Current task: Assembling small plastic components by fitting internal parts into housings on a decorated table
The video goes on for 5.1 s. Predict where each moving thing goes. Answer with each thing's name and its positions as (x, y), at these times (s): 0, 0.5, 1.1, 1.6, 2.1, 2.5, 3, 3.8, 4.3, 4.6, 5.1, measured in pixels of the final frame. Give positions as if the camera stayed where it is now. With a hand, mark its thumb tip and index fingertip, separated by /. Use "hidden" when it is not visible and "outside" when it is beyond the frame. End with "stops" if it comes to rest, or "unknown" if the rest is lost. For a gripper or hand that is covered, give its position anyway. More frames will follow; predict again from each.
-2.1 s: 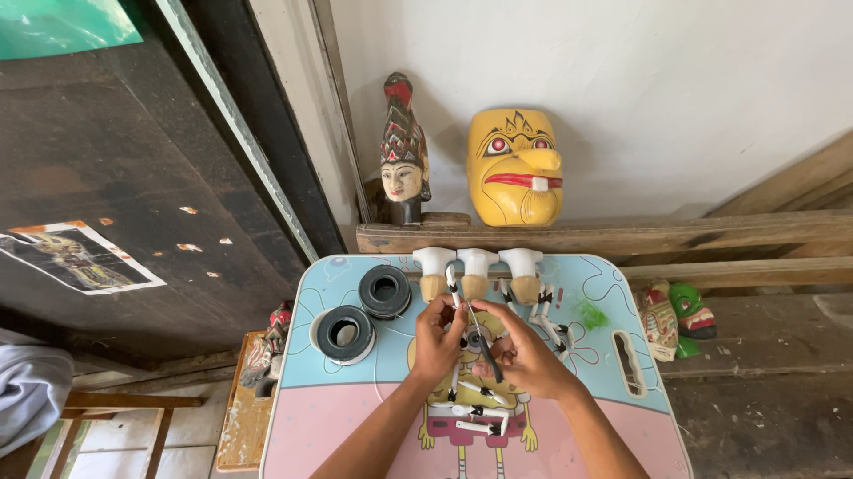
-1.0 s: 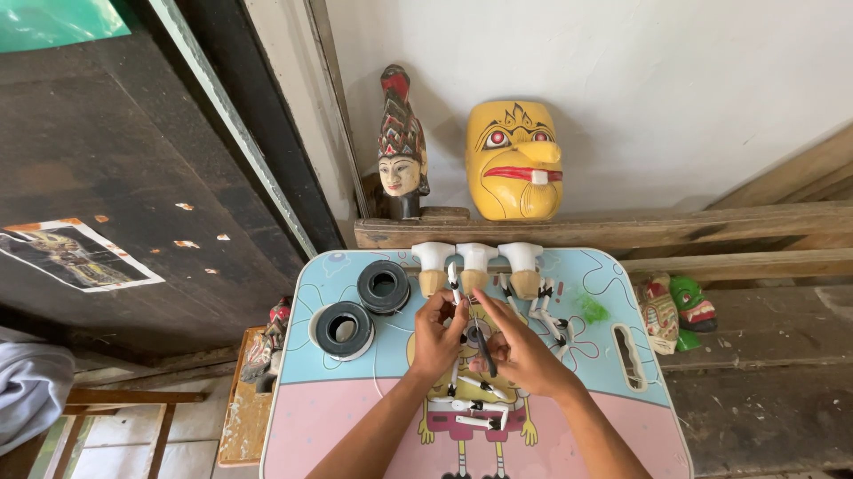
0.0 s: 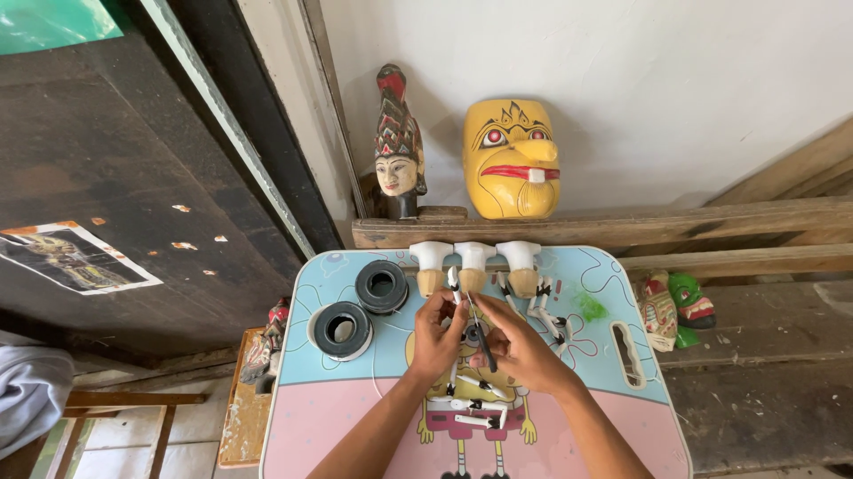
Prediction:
black-handled scissors: (482, 339) (483, 340) (484, 341) (484, 340) (485, 338) (482, 336) (485, 336) (502, 311) (494, 308) (490, 311) (495, 327)
white jointed puppet arm: (454, 286) (456, 287) (457, 286) (455, 287) (454, 286) (452, 285) (452, 286) (448, 284) (454, 286) (454, 287) (428, 282)
left hand: (466, 302)/(465, 311) (467, 303)/(466, 312) (466, 302)/(467, 309) (462, 302)/(465, 307) (461, 301)/(465, 310) (460, 300)/(464, 309) (461, 300)/(462, 310) (462, 300)/(466, 308) (498, 336)/(464, 312) (501, 339)/(462, 312) (430, 292)/(461, 307)
right hand: (470, 362)/(470, 293) (469, 364)/(469, 293) (472, 366)/(471, 293) (471, 365)/(469, 298) (472, 362)/(466, 299) (472, 359)/(468, 302) (474, 357)/(466, 301) (488, 328)/(506, 279) (479, 334)/(502, 301) (478, 340)/(489, 308) (497, 338)/(492, 304)

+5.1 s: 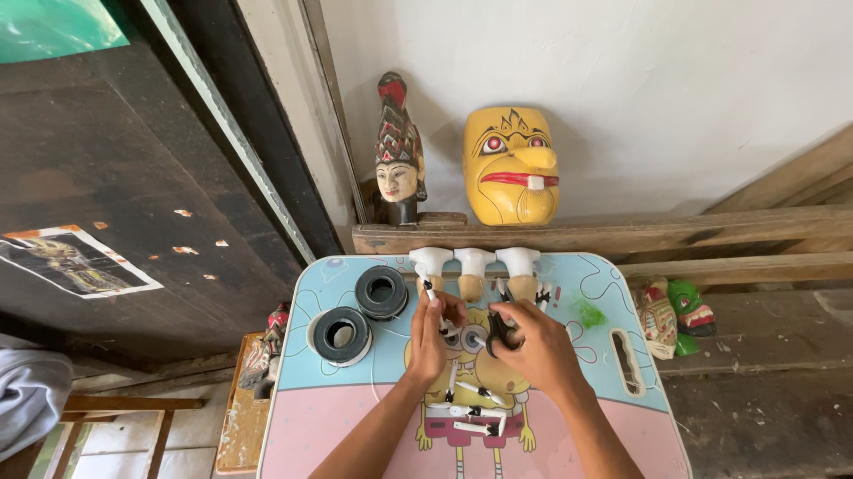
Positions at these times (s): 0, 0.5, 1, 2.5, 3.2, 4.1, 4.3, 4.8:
black-handled scissors: (496, 333) (498, 343) (492, 352) (482, 368) stops
white jointed puppet arm: (429, 287) (446, 283) (441, 288) (525, 302) (511, 304) (502, 299) stops
left hand: (431, 298)/(461, 312) (458, 301)/(470, 318) (445, 301)/(470, 305) (475, 325)/(496, 312) (427, 299)/(452, 300) (420, 301)/(445, 303) (419, 301)/(444, 303) (465, 310)/(454, 288)
right hand: (497, 345)/(493, 310) (505, 350)/(495, 338) (501, 363)/(487, 349) (530, 300)/(517, 296) (521, 313)/(522, 310) (454, 354)/(449, 344) (457, 353)/(455, 348) (487, 314)/(481, 309)

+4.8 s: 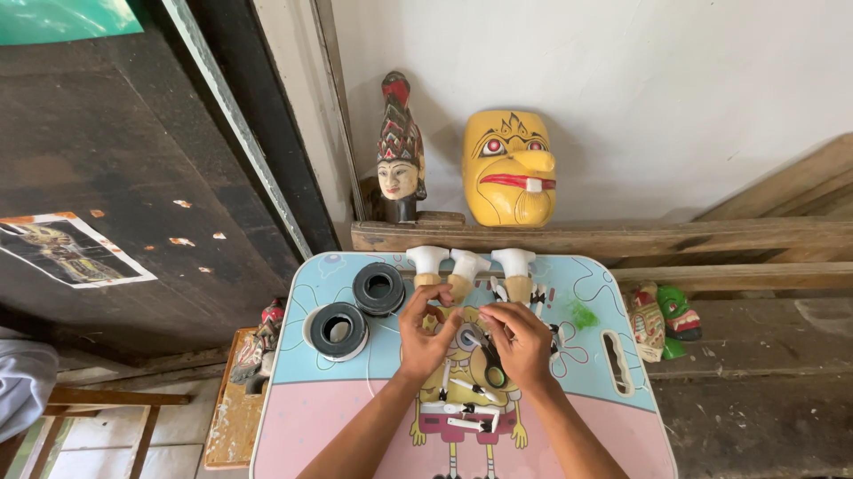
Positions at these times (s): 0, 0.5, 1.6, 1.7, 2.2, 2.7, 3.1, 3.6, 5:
white jointed puppet arm: (469, 424) (469, 424) (464, 421) (464, 419) (454, 389) (457, 372) stops
white jointed puppet arm: (471, 408) (471, 408) (465, 405) (460, 400) (458, 378) (463, 356) (463, 356) (466, 348) (466, 348)
white jointed puppet arm: (476, 389) (476, 389) (476, 389) (476, 389) (463, 372) (454, 355) (454, 354) (457, 344) (457, 344)
left hand: (462, 308)/(450, 286) (472, 308)/(464, 294) (432, 291)/(439, 294) (433, 291)/(439, 294) (436, 290)/(441, 292) (434, 291)/(441, 295) (436, 293)/(443, 297) (442, 292)/(449, 290) (473, 309)/(474, 304)
right hand: (483, 313)/(478, 308) (477, 315)/(471, 311) (467, 436)/(444, 339) (465, 430)/(447, 347) (461, 420)/(449, 344) (450, 387)/(449, 339) (436, 385)/(447, 332) (475, 332)/(482, 311) (473, 322)/(474, 305)

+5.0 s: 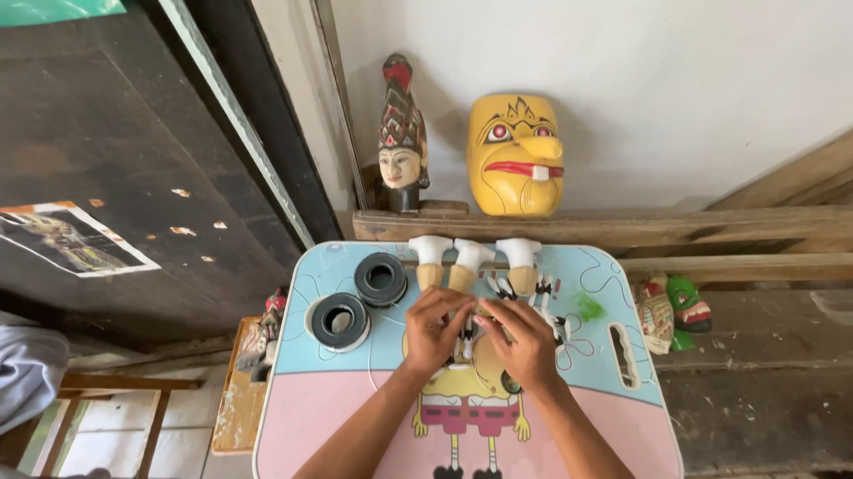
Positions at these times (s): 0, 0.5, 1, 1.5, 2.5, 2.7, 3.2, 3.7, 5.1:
white jointed puppet arm: (458, 367) (458, 367) (458, 367) (439, 370) (482, 307) stops
left hand: (476, 302)/(477, 297) (476, 310)/(484, 309) (480, 309)/(483, 308) (434, 281)/(441, 281) (465, 296)/(467, 297) stops
right hand: (477, 316)/(478, 298) (490, 308)/(489, 306) (490, 309)/(488, 309) (438, 353)/(447, 337) (481, 313)/(483, 309) (478, 313)/(477, 307) stops

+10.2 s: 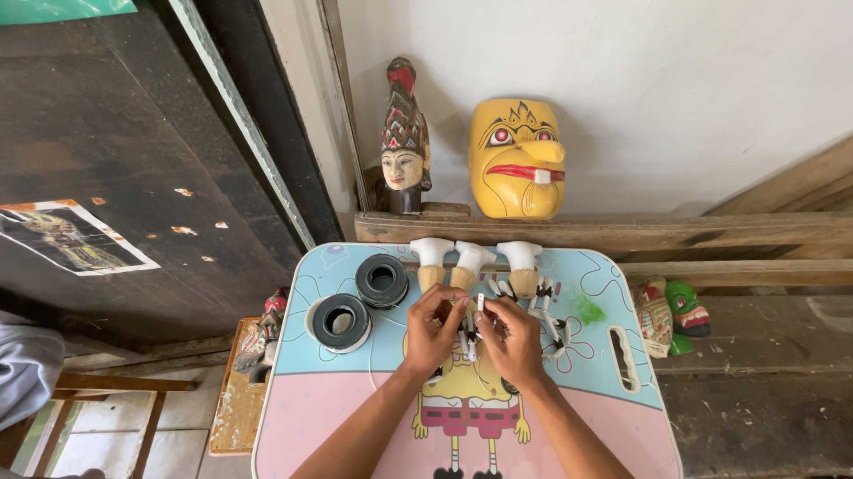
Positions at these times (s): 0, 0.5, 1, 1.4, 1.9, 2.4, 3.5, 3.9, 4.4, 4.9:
left hand: (467, 296)/(470, 297) (469, 298)/(473, 297) (471, 298)/(473, 297) (471, 299)/(473, 296) (471, 301)/(473, 300) (472, 302)/(473, 302) (475, 302)/(478, 301) (475, 303)/(475, 295) (476, 304)/(474, 294) (482, 309)/(482, 300)

